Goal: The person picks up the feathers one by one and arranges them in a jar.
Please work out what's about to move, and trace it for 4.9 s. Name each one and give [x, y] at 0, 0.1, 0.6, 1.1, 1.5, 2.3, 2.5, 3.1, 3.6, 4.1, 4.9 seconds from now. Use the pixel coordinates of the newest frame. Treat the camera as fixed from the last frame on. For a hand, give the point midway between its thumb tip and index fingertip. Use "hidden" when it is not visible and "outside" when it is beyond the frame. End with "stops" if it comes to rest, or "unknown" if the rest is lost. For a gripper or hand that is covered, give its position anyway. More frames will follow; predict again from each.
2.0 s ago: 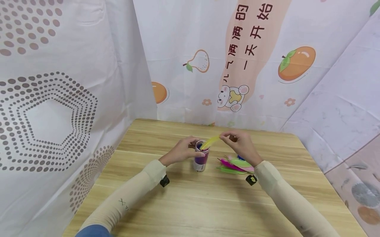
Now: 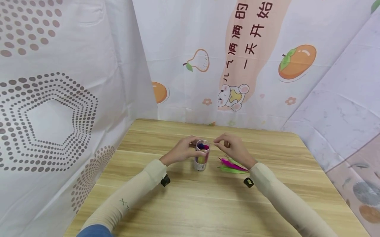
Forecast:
light green feather: [236, 162] [236, 162] [236, 162] [236, 162] [236, 162] [243, 162] [243, 162] [243, 162] [244, 162] [243, 161] [245, 158]
right hand: [214, 145] [218, 147] [234, 152] [246, 155] [253, 157] [252, 162] [251, 163] [251, 166] [251, 167] [252, 168] [256, 161]

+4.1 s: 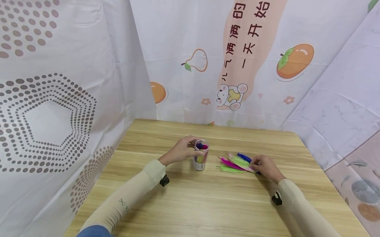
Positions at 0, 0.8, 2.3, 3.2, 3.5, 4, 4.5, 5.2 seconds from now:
light green feather: [241, 161] [243, 157] [243, 153] [241, 150] [240, 148] [239, 147] [238, 146] [235, 144]
right hand: [251, 168] [254, 160] [254, 153] [253, 149] [252, 148] [251, 146] [250, 145] [246, 142]

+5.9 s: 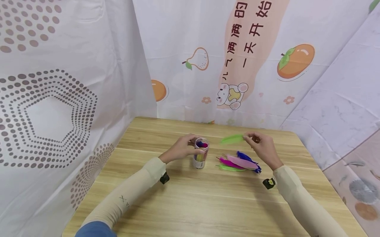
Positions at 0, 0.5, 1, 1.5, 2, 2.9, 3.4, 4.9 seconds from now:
light green feather: [232, 140] [229, 138] [226, 136] [221, 137] [215, 138] [208, 141] [203, 144] [198, 153]
right hand: [244, 137] [242, 136] [239, 135] [234, 134] [226, 135] [217, 138] [210, 142] [199, 144]

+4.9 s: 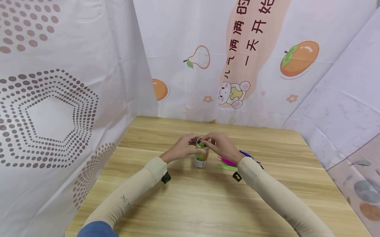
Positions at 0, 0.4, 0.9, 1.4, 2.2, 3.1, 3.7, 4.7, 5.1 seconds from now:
right hand: [201, 143] [199, 144] [203, 140] [222, 142] [240, 151] [250, 162] [252, 166] [256, 159] [257, 156]

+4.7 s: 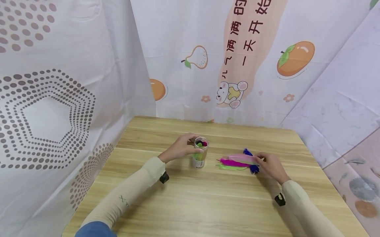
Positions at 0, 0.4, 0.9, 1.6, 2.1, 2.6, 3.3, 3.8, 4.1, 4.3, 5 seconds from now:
light pink feather: [242, 158] [241, 155] [240, 153] [240, 149] [239, 147] [238, 144] [236, 140] [235, 138] [234, 137] [233, 136] [229, 133]
right hand: [254, 159] [254, 155] [254, 153] [254, 150] [254, 147] [252, 144] [251, 140] [249, 137] [248, 136] [247, 135] [243, 132]

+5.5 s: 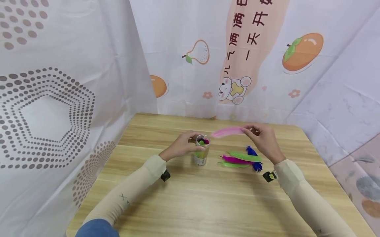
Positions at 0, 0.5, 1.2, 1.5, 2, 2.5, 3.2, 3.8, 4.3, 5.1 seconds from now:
light pink feather: [227, 132] [220, 134] [213, 136] [210, 138] [204, 143] [201, 149] stops
right hand: [242, 130] [235, 131] [225, 132] [219, 134] [209, 139] [203, 141] [202, 143] [209, 137] [222, 139] [241, 145]

